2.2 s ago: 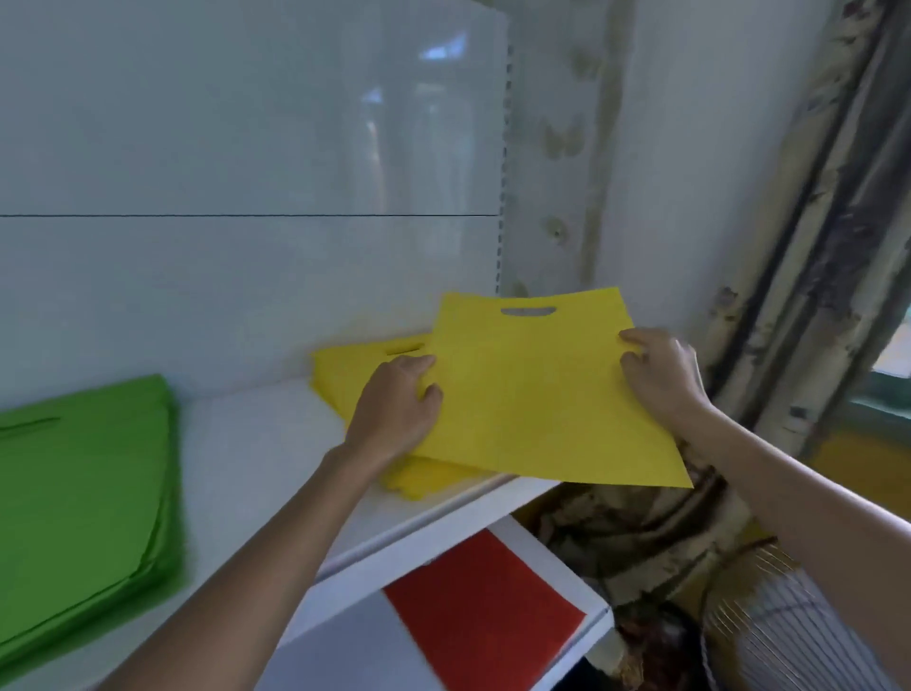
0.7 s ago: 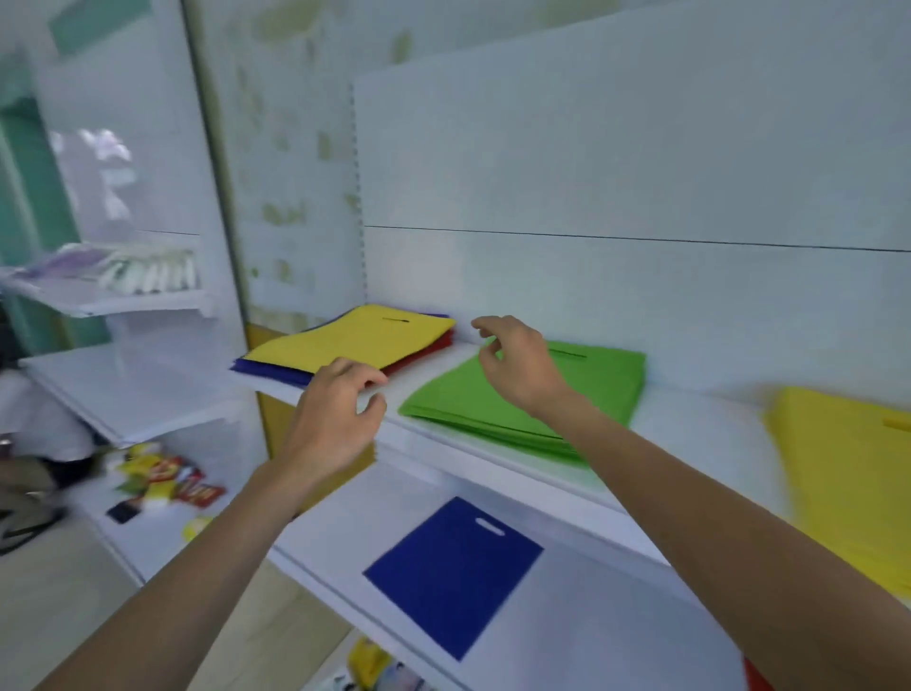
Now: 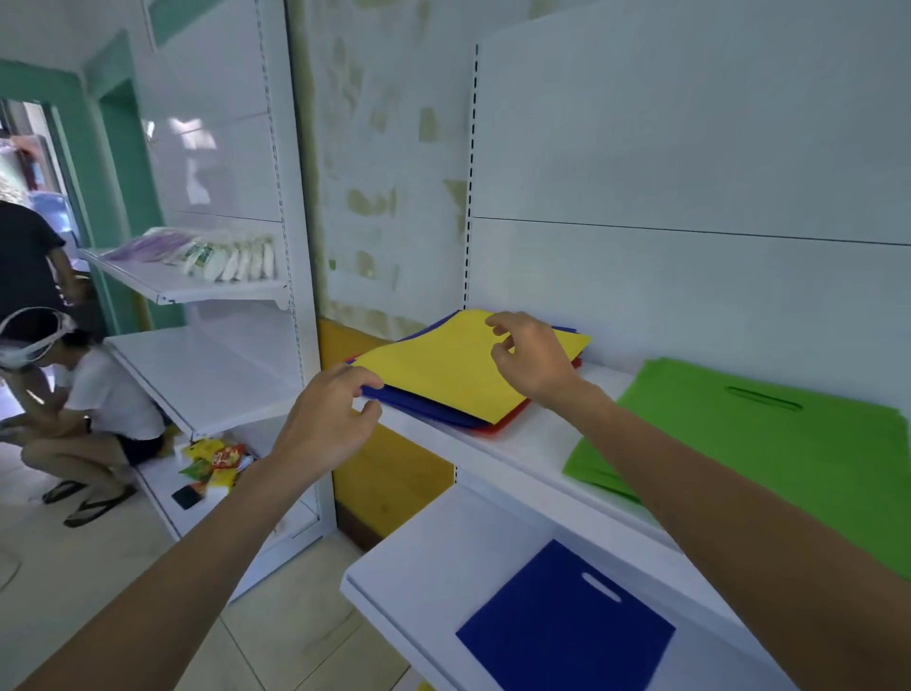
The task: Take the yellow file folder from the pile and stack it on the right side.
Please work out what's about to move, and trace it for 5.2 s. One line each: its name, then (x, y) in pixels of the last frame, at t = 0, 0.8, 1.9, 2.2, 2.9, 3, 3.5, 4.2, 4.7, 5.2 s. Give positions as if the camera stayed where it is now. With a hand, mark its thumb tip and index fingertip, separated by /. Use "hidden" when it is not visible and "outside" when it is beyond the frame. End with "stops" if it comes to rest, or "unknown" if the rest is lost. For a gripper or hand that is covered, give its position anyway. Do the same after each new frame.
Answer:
yellow folder with cut-out handle: (451, 363) (472, 370) (465, 342) (538, 352) hidden hidden hidden outside (714, 374) (714, 374)
left hand: (372, 396)/(382, 380) (403, 333)/(400, 335) (408, 316)/(415, 318) (485, 325)/(501, 309) outside outside outside outside outside (444, 441)/(446, 408)
right hand: (501, 343)/(488, 317) (539, 359)/(547, 366) (544, 321)/(551, 309) (668, 354)/(691, 319) unknown

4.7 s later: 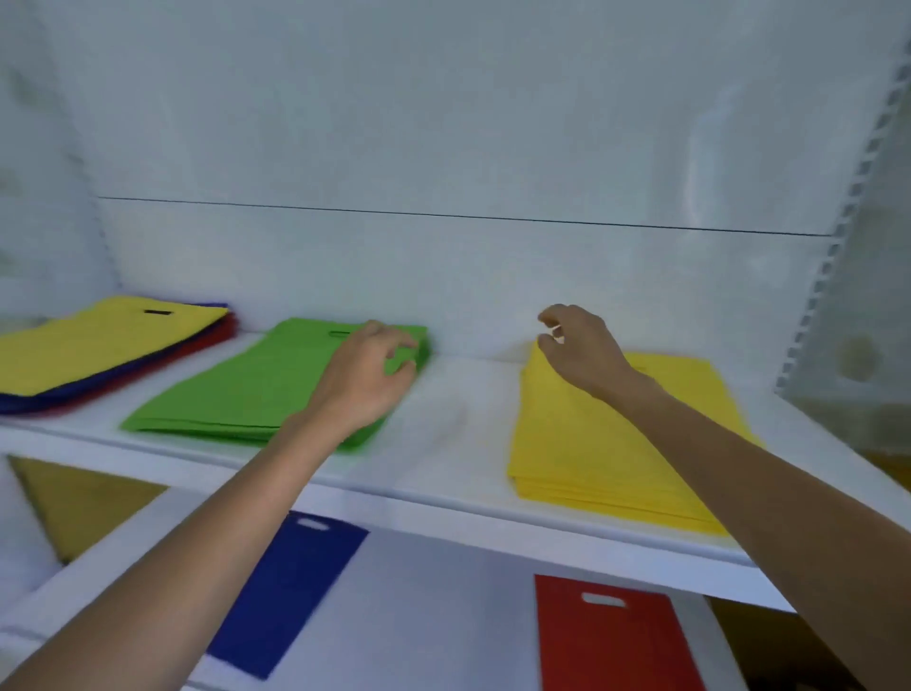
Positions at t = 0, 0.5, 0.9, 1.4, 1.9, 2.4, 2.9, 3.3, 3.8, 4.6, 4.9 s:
yellow folder with cut-out handle: (93, 342) (93, 342) (93, 342) (93, 342) (123, 357) (140, 359) (159, 345) (164, 341) (276, 356) (818, 666) outside
left hand: (406, 362)/(412, 343) outside outside outside outside outside outside outside (33, 313)/(62, 292) (500, 546)/(539, 498) (644, 474)/(674, 435)
right hand: (542, 334)/(541, 317) (102, 349)/(97, 320) (29, 321)/(28, 295) (63, 285)/(65, 270) (142, 339)/(170, 346) (143, 333)/(162, 333) (132, 322)/(142, 326) (127, 318)/(138, 318) (187, 316)/(211, 289) outside outside

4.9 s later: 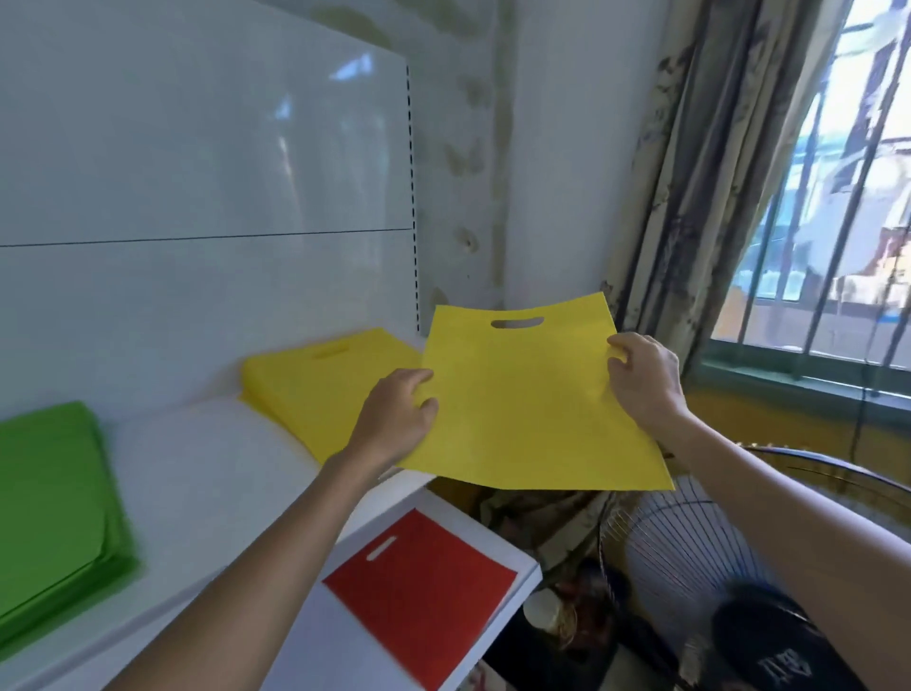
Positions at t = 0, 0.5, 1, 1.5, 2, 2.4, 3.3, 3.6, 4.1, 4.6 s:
yellow folder with cut-out handle: (524, 399) (372, 372) (319, 403) (325, 362) stops
left hand: (432, 395)/(430, 366) (322, 385)/(311, 360) (298, 403)/(292, 402) outside unknown
right hand: (621, 359)/(613, 334) (453, 322)/(448, 309) (411, 351)/(411, 351) (62, 409)/(15, 399) unknown

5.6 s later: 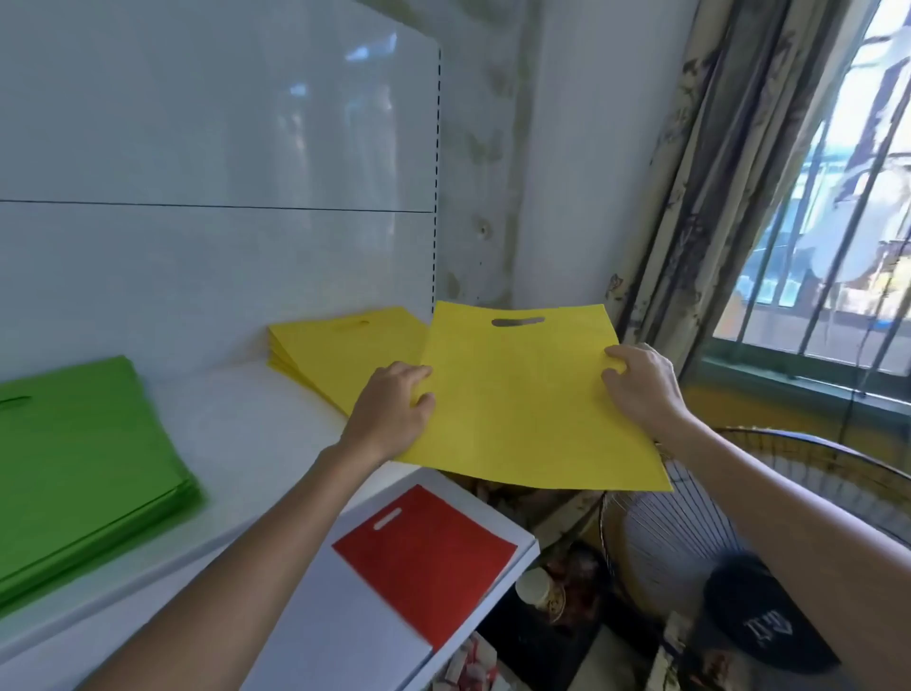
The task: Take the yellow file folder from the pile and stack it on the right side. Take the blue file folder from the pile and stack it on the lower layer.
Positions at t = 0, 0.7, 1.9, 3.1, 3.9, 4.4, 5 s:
yellow folder with cut-out handle: (522, 396) (407, 337) (315, 394) stops
left hand: (430, 387)/(427, 359) (340, 361)/(332, 345) unknown
right hand: (612, 370)/(610, 344) (459, 312)/(444, 295) outside outside outside outside unknown

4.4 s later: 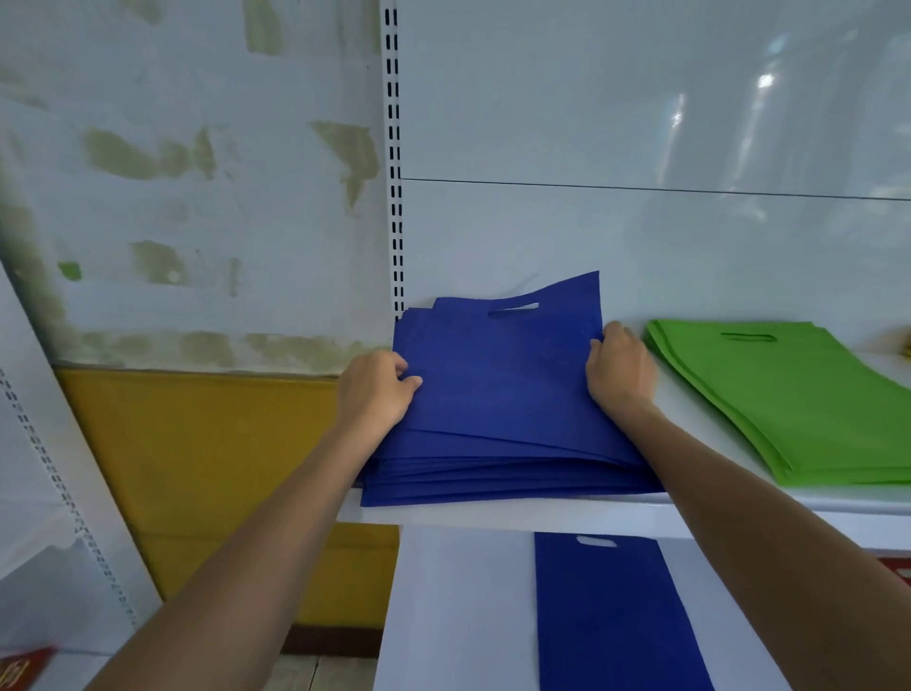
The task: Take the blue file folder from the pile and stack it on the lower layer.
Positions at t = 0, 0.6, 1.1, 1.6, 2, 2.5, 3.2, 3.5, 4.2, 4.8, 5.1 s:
blue folder with cut-out handle: (501, 370) (532, 331) (844, 476) outside (671, 647) (643, 635) stops
blue folder with cut-out handle: hidden (478, 358) (478, 358) (478, 358) (478, 358) (478, 358) (478, 358) (478, 358) (478, 358) (497, 380) (497, 378)
left hand: (416, 372)/(404, 368) (405, 334)/(400, 327) (650, 450)/(665, 419) outside (594, 673)/(584, 624) (582, 653)/(559, 626) (589, 657)/(569, 626) outside/(664, 660) (657, 442)/(664, 410) (412, 368)/(401, 371) (404, 363)/(396, 356)
right hand: (602, 338)/(610, 344) (646, 288)/(659, 269) outside outside (756, 653)/(736, 617) (703, 640)/(707, 613) (716, 636)/(711, 609) (824, 685)/(795, 644) (829, 398)/(815, 365) (582, 359)/(608, 370) (600, 338)/(609, 333)

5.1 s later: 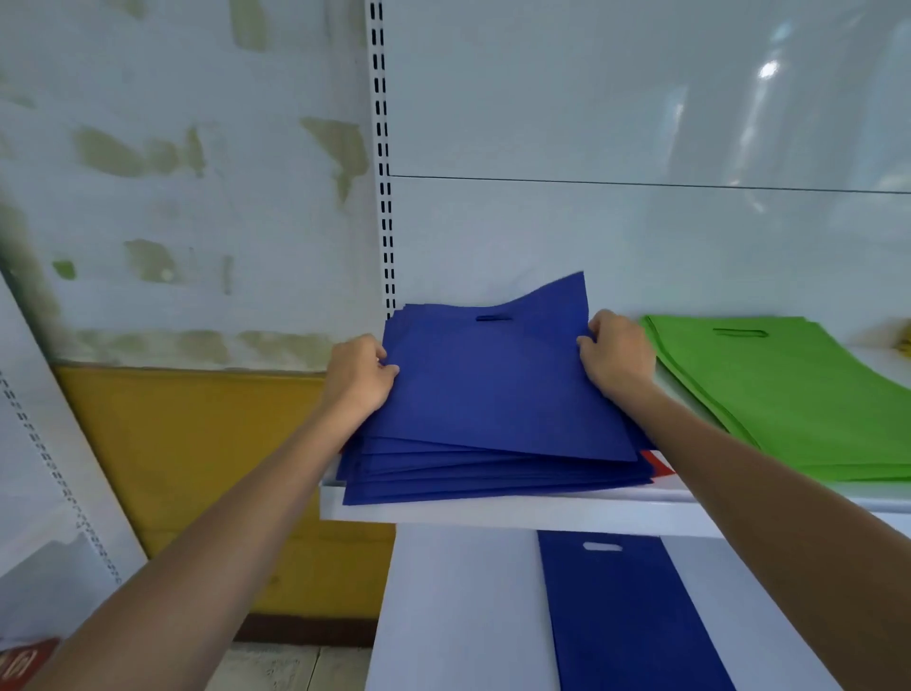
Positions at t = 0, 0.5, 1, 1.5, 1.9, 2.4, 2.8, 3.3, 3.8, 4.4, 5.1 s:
blue folder with cut-out handle: (487, 376) (646, 388) outside outside (617, 626) (615, 614) stops
blue folder with cut-out handle: hidden (438, 357) (438, 357) (438, 357) (438, 357) (438, 357) (438, 357) (438, 357) (486, 375) (488, 359) outside
left hand: (391, 362)/(383, 355) (541, 358)/(540, 330) outside outside (575, 651)/(558, 615) (604, 671)/(594, 632) outside (646, 479)/(652, 451) (404, 370)/(383, 375) (396, 355)/(394, 353) (819, 539)/(807, 495)
right hand: (588, 336)/(597, 331) (815, 337)/(810, 309) outside outside (698, 624)/(690, 581) (748, 645)/(741, 609) outside (852, 415)/(838, 382) (573, 337)/(593, 352) (583, 327)/(588, 325) outside

